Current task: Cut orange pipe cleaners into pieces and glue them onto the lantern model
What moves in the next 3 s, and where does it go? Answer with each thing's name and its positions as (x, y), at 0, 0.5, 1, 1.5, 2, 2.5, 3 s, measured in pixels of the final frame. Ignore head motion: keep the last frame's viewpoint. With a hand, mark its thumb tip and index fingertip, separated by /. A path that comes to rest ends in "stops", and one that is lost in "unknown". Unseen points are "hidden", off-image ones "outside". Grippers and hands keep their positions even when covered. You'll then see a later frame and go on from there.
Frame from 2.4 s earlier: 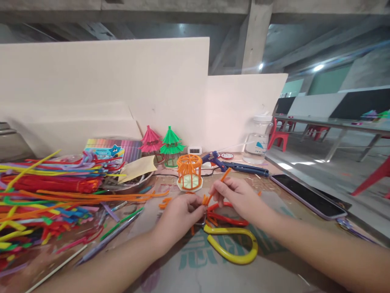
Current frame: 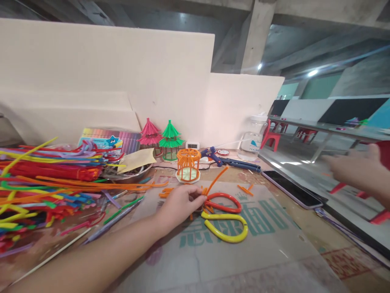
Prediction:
orange pipe cleaner: (215, 180) (208, 171) (212, 172) (234, 172) (229, 164) (236, 148) (226, 165)
left hand: (207, 199)/(204, 205) (207, 194)/(205, 199) (208, 196)/(203, 206) (209, 194)/(209, 197) (208, 194)/(208, 199) (212, 198)/(207, 178) (215, 197)/(210, 211)

